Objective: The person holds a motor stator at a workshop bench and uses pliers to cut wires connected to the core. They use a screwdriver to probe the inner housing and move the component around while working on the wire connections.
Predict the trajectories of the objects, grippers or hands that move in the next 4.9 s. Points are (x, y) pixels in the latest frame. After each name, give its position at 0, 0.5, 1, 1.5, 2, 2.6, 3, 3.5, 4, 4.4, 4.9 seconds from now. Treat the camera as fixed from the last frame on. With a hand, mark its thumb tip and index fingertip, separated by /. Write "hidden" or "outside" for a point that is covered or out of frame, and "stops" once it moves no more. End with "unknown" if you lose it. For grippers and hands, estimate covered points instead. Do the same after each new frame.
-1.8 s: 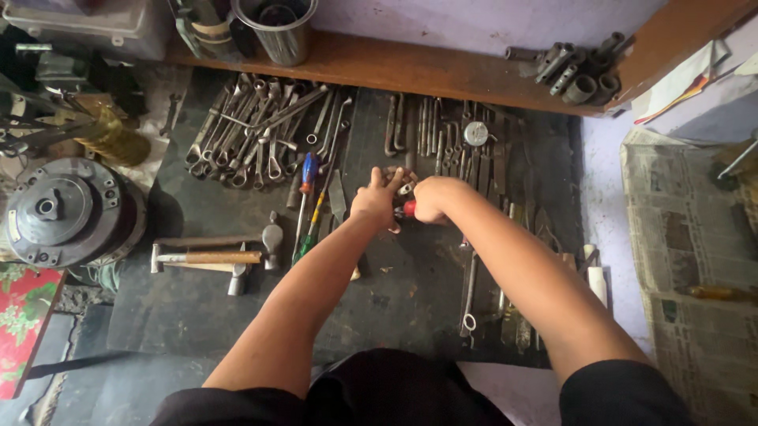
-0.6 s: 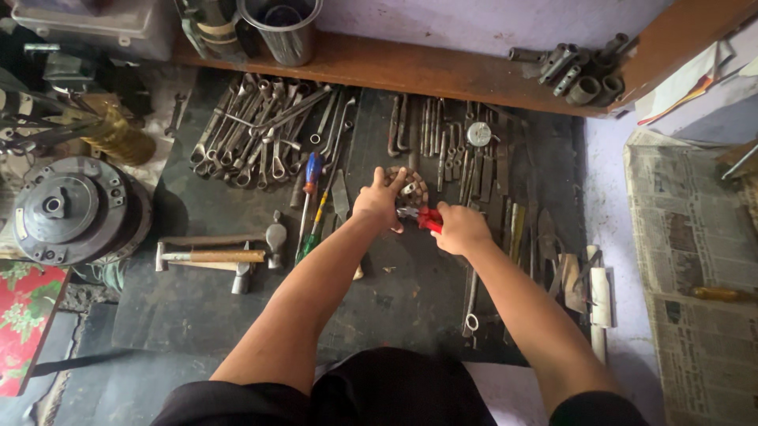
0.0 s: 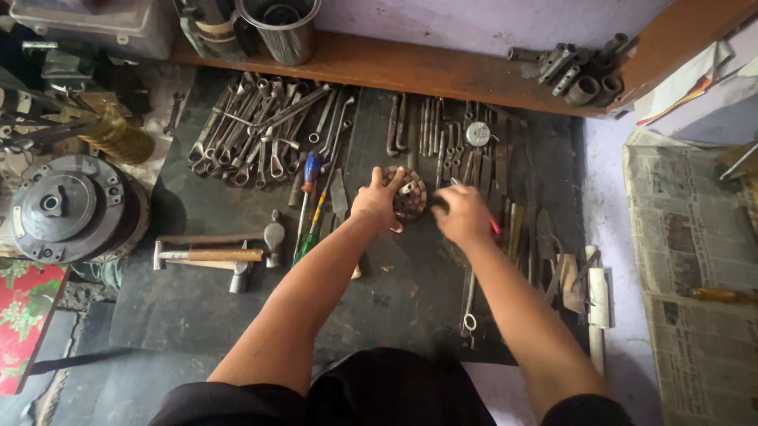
right hand: (434, 208)/(438, 191) (416, 211)/(409, 206) (408, 209)/(405, 200) (396, 213)/(402, 207) (428, 200)/(427, 199) (486, 179)/(492, 177) (417, 216)/(416, 204) (410, 211)/(407, 207) (418, 204)/(418, 198) (483, 184)/(486, 183) (462, 188)/(470, 179)

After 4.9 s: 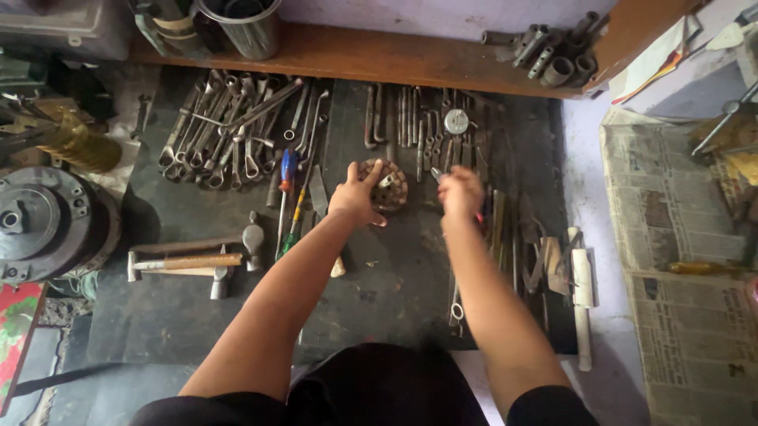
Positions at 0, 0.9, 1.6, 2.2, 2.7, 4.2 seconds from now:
right hand: (443, 177)/(451, 168) (441, 161)/(440, 159) (398, 192)/(409, 191) (444, 173)/(465, 150) (398, 196)/(402, 192) (413, 196)/(415, 187)

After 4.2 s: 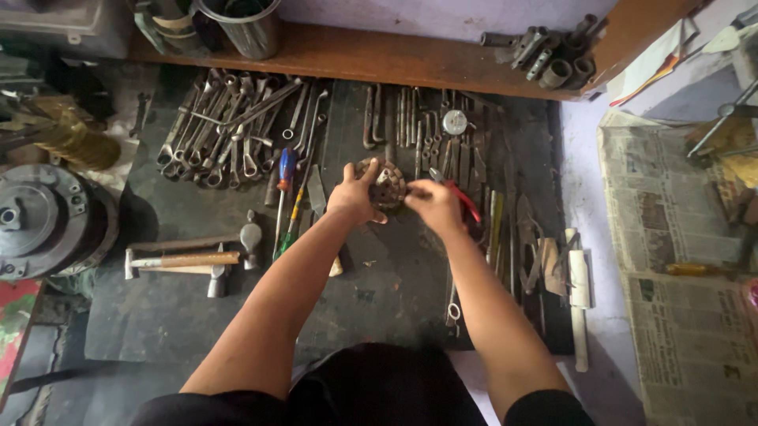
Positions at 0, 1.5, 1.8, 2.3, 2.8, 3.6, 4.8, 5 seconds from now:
left hand: (382, 227)/(376, 158) (383, 228)/(378, 159) (385, 226)/(374, 158) (387, 226)/(373, 158) (385, 227)/(374, 159) (386, 228)/(370, 158) (367, 198)/(371, 187) (375, 207)/(377, 200)
right hand: (412, 196)/(414, 187) (391, 205)/(389, 201) (453, 169)/(444, 185) (416, 171)/(412, 171) (416, 177)/(426, 175) (381, 204)/(385, 199) (384, 209)/(383, 201) (386, 210)/(384, 200)

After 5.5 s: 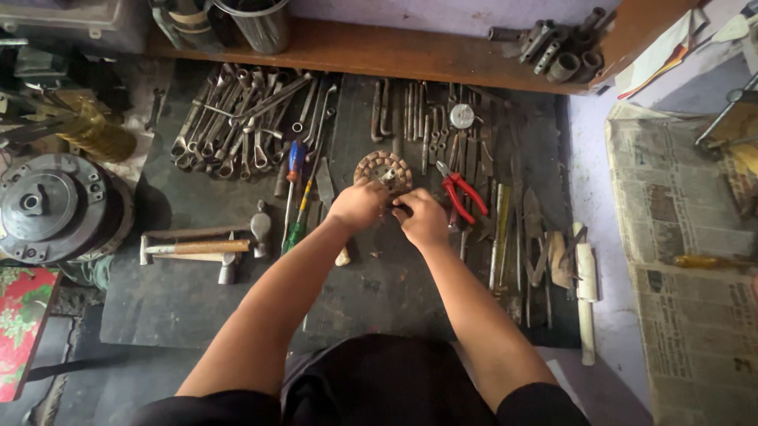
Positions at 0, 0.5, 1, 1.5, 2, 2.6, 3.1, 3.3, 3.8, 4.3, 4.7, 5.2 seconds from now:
right hand: (392, 211)/(396, 201) (395, 205)/(396, 201) (384, 209)/(386, 206) (386, 202)/(385, 195) (383, 203)/(383, 196) (383, 201)/(384, 194) (384, 205)/(386, 196) (381, 203)/(384, 195) (385, 201)/(388, 196) (389, 193)/(388, 191) (396, 195)/(398, 185) (398, 197)/(398, 186)

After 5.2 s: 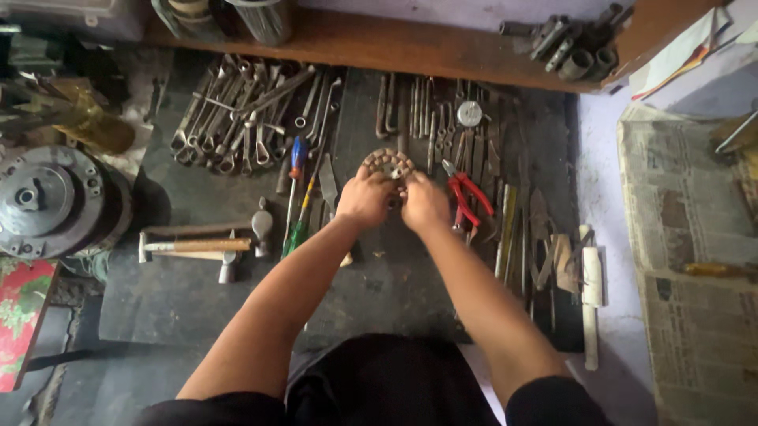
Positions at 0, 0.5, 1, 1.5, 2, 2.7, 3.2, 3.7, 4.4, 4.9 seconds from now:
right hand: (405, 194)/(405, 184) (388, 196)/(391, 192) (395, 195)/(395, 188) (393, 200)/(396, 189) (394, 199)/(395, 184) (393, 203)/(395, 195) stops

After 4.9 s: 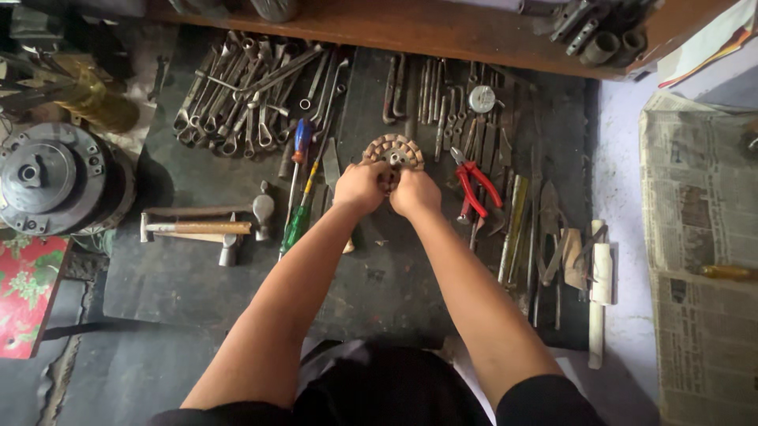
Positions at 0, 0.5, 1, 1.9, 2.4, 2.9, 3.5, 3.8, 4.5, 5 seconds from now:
right hand: (397, 189)/(402, 180) (398, 187)/(400, 181) (400, 189)/(400, 180) (396, 187)/(400, 175) (395, 189)/(399, 175) (398, 198)/(403, 189) (413, 188)/(418, 180) (399, 188)/(400, 177) stops

